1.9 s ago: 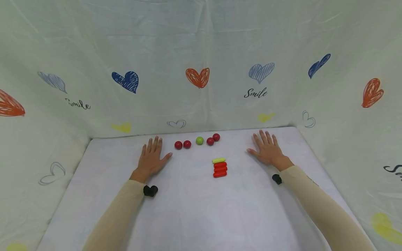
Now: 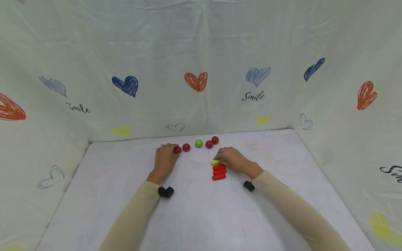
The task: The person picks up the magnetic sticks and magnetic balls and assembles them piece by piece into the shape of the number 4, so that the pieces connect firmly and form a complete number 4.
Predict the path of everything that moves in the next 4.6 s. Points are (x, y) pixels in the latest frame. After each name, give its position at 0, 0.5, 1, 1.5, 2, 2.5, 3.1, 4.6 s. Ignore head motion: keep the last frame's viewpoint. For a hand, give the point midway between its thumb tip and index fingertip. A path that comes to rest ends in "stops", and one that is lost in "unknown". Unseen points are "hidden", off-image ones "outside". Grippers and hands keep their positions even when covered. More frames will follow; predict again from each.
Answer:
red magnetic ball: (178, 150) (179, 156) (185, 161) (187, 163) (187, 163) (185, 163) (184, 163) (180, 163)
yellow-green magnetic stick: (216, 162) (209, 158) (200, 160) (196, 162) (196, 163) (196, 162) (195, 162) (192, 163)
red magnetic ball: (209, 144) (209, 144) (209, 144) (209, 144) (209, 144) (209, 144) (209, 148) (202, 162)
left hand: (175, 151) (177, 157) (183, 163) (186, 164) (186, 164) (185, 165) (184, 165) (179, 164)
right hand: (215, 164) (208, 161) (199, 162) (196, 164) (197, 159) (208, 146) (206, 149) (199, 164)

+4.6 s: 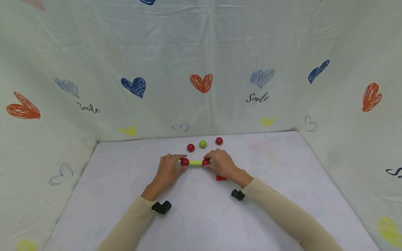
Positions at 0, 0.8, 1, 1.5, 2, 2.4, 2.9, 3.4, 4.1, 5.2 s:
yellow-green magnetic stick: (196, 163) (187, 168) stops
red magnetic ball: (206, 162) (192, 175) (188, 177) stops
red magnetic stick: (223, 168) (223, 168) (223, 168) (223, 168) (223, 168) (221, 167) (219, 165) (205, 171) (196, 176) (198, 176)
left hand: (184, 164) (181, 163) (181, 162) (185, 171) (188, 180) stops
right hand: (203, 164) (190, 176) (187, 178) (204, 169) (221, 168) (222, 168) (219, 167) (204, 173) (194, 177) (217, 145)

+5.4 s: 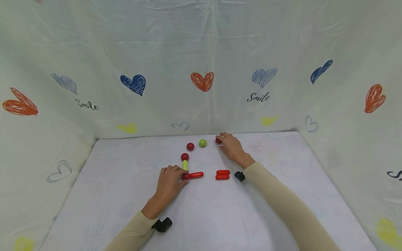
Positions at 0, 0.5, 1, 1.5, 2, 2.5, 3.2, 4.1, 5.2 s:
red magnetic ball: (219, 140) (219, 143) (217, 152) (212, 166) (209, 172) stops
red magnetic stick: (223, 172) (223, 172) (223, 172) hidden hidden hidden hidden (222, 172) (217, 164)
right hand: (217, 143) (217, 145) (214, 154) (209, 169) (206, 175) (204, 177) (205, 177) (218, 173) (213, 162)

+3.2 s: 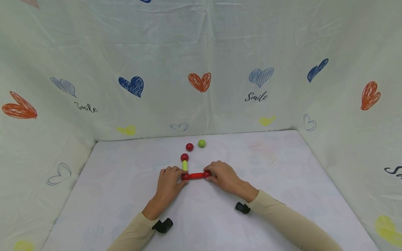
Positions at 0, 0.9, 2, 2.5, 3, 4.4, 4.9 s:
red magnetic stick: hidden (221, 172) (216, 163) (210, 162) (207, 164) stops
right hand: (204, 177) (218, 173) (212, 162) (207, 160) (205, 162) (203, 143) (199, 143)

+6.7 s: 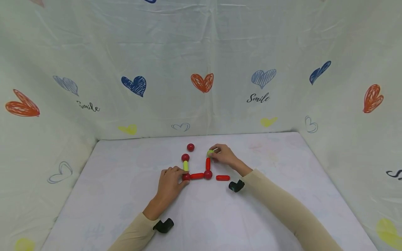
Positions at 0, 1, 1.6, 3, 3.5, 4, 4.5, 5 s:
red magnetic stick: (223, 178) (223, 178) (223, 178) (221, 180) (216, 186) (213, 187) stops
left hand: (186, 180) (206, 178) stops
right hand: (208, 154) (206, 155) (204, 156) (218, 181) (213, 187) (211, 186) stops

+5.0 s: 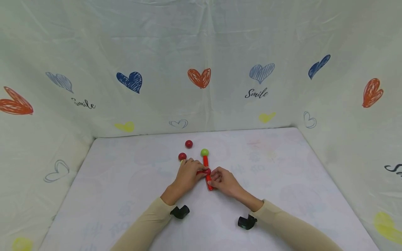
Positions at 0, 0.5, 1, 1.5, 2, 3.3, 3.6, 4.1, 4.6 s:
red magnetic ball: (189, 144) (189, 144) (189, 144) (189, 144) (188, 145) (214, 157) (216, 171) (216, 190) (213, 196)
right hand: (209, 181) (212, 159) (200, 142) (187, 143) (184, 146) (210, 159) (213, 173) (212, 193) (211, 198)

